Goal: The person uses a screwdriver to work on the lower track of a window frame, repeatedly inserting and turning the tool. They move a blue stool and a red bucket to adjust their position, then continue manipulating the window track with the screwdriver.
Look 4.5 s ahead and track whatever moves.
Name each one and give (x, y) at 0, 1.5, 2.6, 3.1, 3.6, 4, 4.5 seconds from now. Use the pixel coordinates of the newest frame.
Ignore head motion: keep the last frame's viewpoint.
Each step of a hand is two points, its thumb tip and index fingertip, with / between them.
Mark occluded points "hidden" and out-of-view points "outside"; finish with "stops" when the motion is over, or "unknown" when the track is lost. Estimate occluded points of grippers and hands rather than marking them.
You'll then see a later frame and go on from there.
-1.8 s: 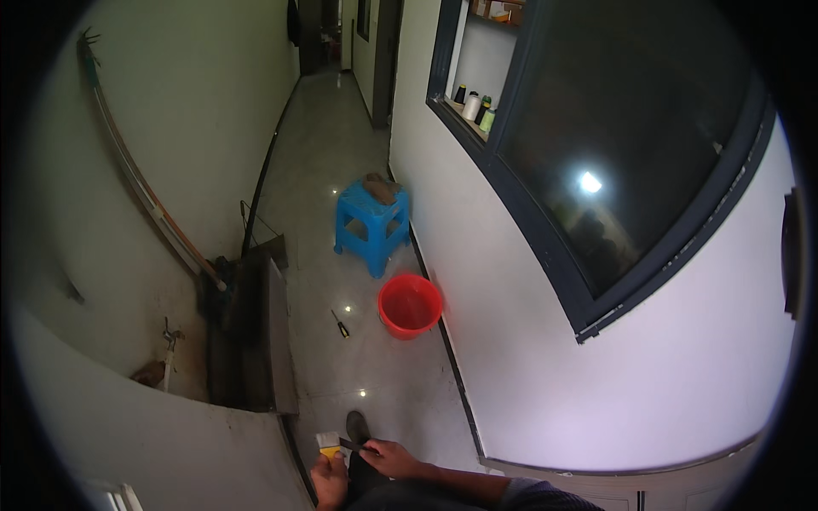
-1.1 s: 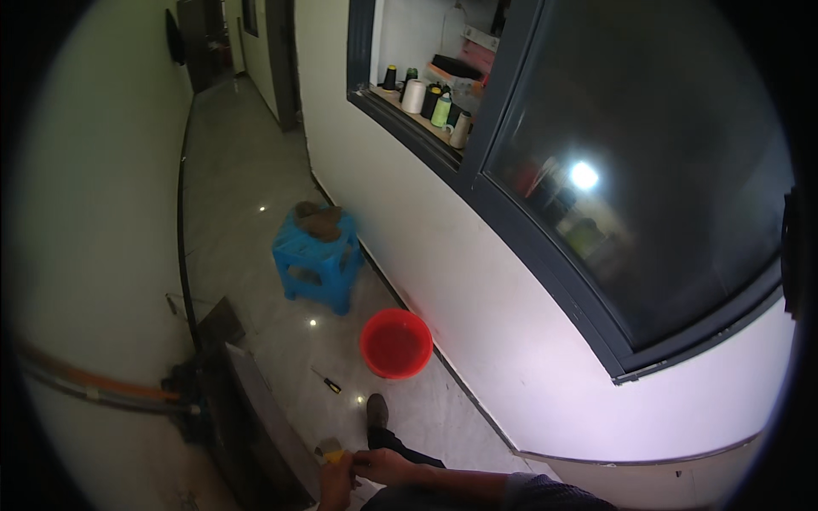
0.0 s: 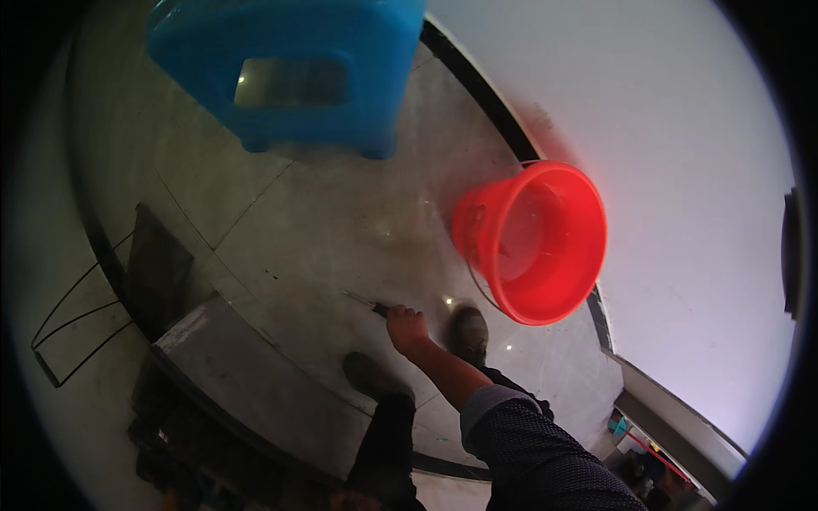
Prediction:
left hand: (363, 497)/(370, 502) (121, 347)/(130, 358) unknown

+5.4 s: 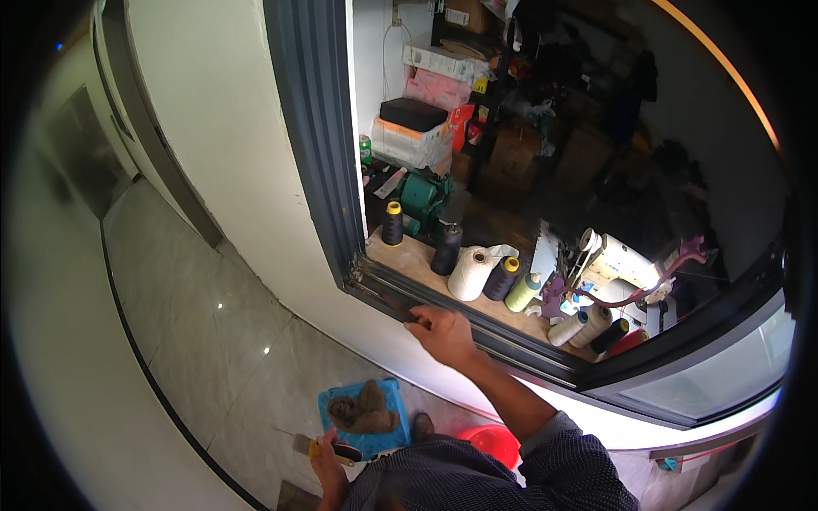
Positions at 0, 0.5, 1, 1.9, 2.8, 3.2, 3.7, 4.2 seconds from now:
flat dark metal scraper blade: (403, 314) (400, 296) (375, 280) (375, 287) (371, 284) (369, 283) (367, 297) (368, 277)
right hand: (410, 327)/(413, 312) (407, 308)/(411, 304) (379, 294)/(383, 289) (383, 294)/(385, 298) (379, 287)/(386, 293) (377, 288)/(383, 295) (377, 303)/(380, 307) (384, 286)/(379, 280)

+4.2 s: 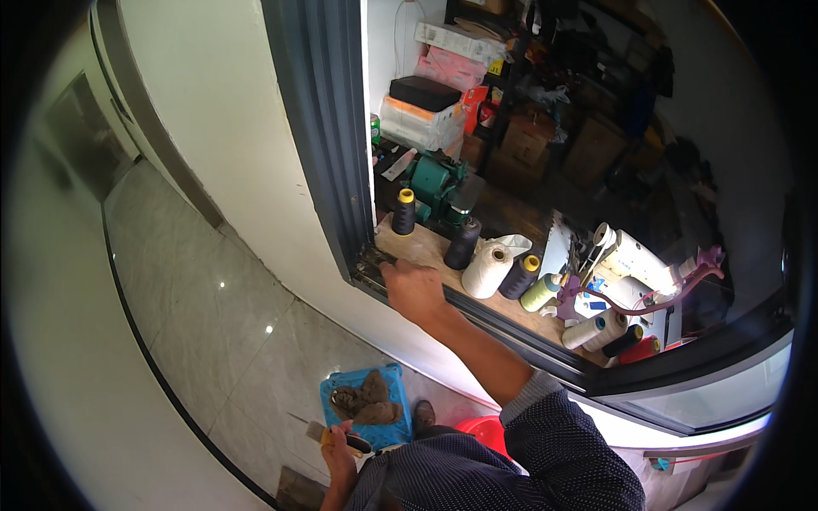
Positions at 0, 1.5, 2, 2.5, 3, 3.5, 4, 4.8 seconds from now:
flat dark metal scraper blade: (376, 270) (396, 285) (375, 271) (370, 266) (375, 267) (376, 270) (382, 276) (397, 288)
right hand: (393, 280)/(387, 272) (407, 286)/(408, 292) (381, 275)/(387, 282) (381, 276)/(383, 278) (382, 271)/(390, 278) (382, 271)/(392, 277) (389, 271)/(397, 281) (410, 290)/(410, 291)

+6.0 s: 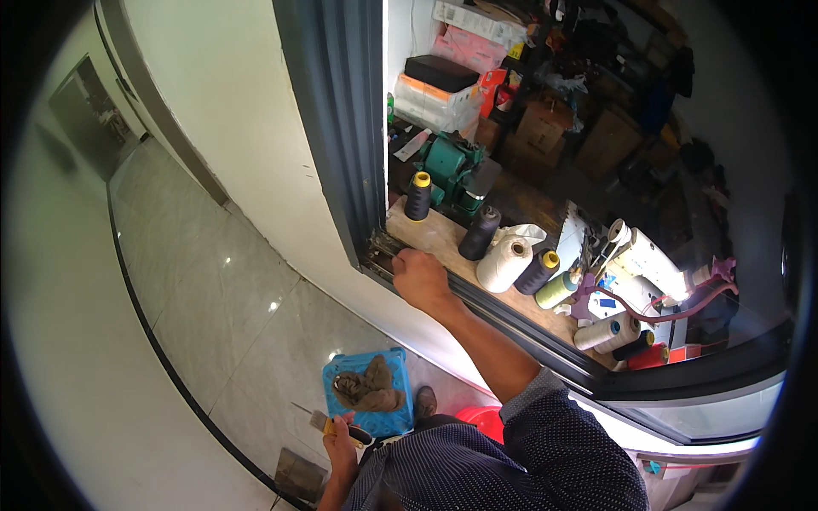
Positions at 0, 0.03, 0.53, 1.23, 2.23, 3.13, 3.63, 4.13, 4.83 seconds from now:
black and yellow screwdriver: (337, 424) (338, 424) (339, 422) (345, 421) (360, 411) (340, 393) (333, 397) (352, 313) (356, 286)
small yellow paintbrush: (329, 425) (329, 425) (332, 423) (335, 419) (362, 416) (359, 400) stops
flat dark metal scraper blade: (387, 262) (387, 261) (370, 282) (390, 267) (381, 259) (391, 258) (383, 259) (384, 268) (374, 262)
left hand: (336, 417)/(354, 417) (337, 416)/(354, 417) (340, 413)/(356, 413) (344, 411)/(361, 415) (373, 418)/(381, 428) (362, 403)/(348, 399) (343, 411)/(331, 386) (355, 337)/(345, 306) (357, 289)/(346, 297)
right hand: (396, 262)/(400, 269) (397, 262)/(400, 268) (379, 289)/(382, 288) (402, 274)/(405, 278) (393, 262)/(394, 267) (404, 259)/(404, 261) (393, 263)/(397, 267) (398, 276)/(402, 278) (389, 277)/(389, 277)

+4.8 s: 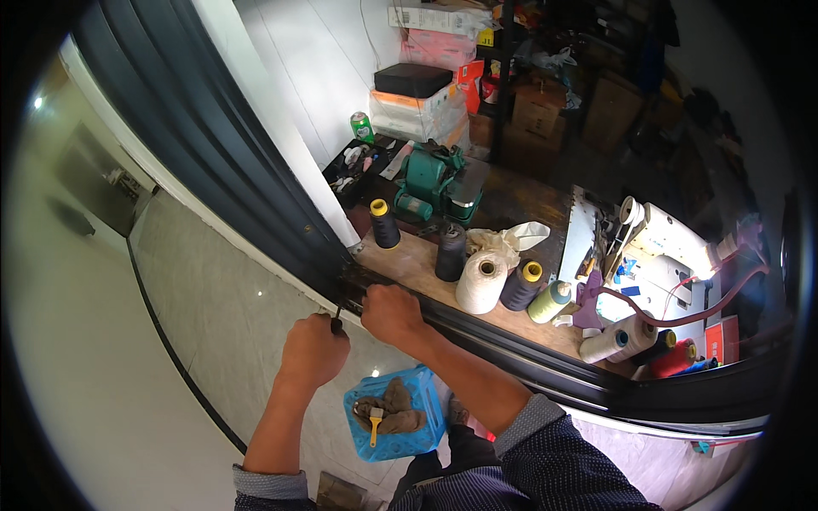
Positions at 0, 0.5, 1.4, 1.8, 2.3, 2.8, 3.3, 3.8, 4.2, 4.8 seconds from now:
black and yellow screwdriver: (336, 323) (337, 332) (337, 387) (345, 396) (354, 419) (365, 424) (367, 428) (376, 430) (383, 434) (388, 438)
flat dark metal scraper blade: (358, 295) (365, 298) (384, 319) (387, 305) (369, 286) (380, 290) (374, 280) (382, 284) (377, 286) (377, 281)
left hand: (336, 327)/(330, 335) (340, 345)/(334, 345) (341, 401)/(336, 390) (349, 411)/(344, 402) (360, 433)/(353, 423) (370, 437)/(365, 433) (372, 442)/(367, 437) (380, 443)/(373, 430) (388, 447)/(381, 436) (389, 449)/(383, 438)
right hand: (373, 308)/(376, 307) (373, 304)/(378, 308) (398, 331)/(406, 332) (400, 308)/(406, 311) (380, 286)/(386, 287) (391, 293)/(395, 292) (390, 285)/(388, 278) (398, 290)/(398, 287) (395, 293)/(394, 289) (390, 281)/(394, 282)

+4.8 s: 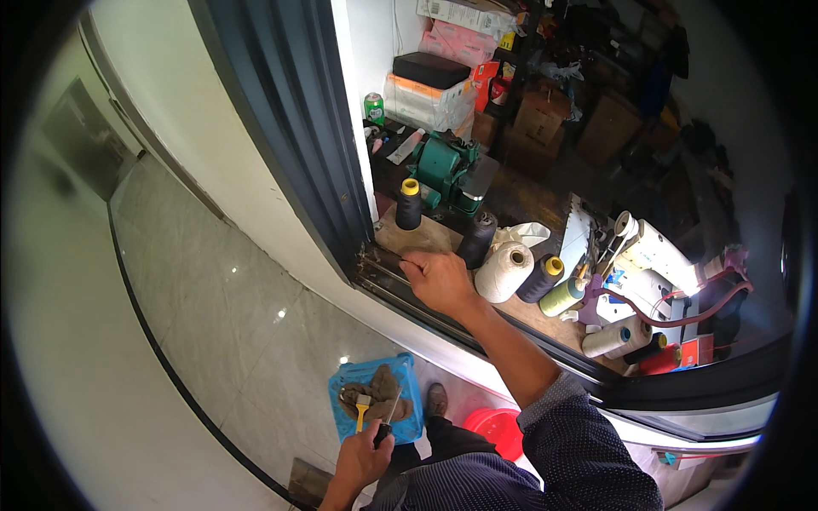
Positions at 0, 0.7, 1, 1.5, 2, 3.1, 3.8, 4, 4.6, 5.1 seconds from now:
black and yellow screwdriver: (386, 425) (390, 423) (395, 425) (395, 427) (398, 431) (401, 431) (404, 427) (410, 423) (500, 338) (514, 345)
flat dark metal scraper blade: (392, 262) (388, 262) (384, 264) (382, 259) (383, 263) (388, 266) (408, 282) (434, 309) (556, 351) (554, 350)
left hand: (388, 437)/(380, 426) (395, 437)/(384, 422) (399, 437)/(388, 423) (399, 439)/(389, 427) (402, 441)/(392, 428) (404, 440)/(395, 429) (407, 438)/(399, 424) (412, 437)/(406, 417) (479, 347)/(502, 329) (504, 354)/(516, 334)
right hand: (407, 263)/(410, 265) (399, 266)/(402, 269) (397, 269)/(402, 274) (398, 262)/(401, 268) (398, 266)/(400, 267) (403, 270)/(401, 271) (422, 292)/(423, 287) (451, 326)/(451, 314) (562, 369)/(568, 349) (560, 378)/(567, 357)

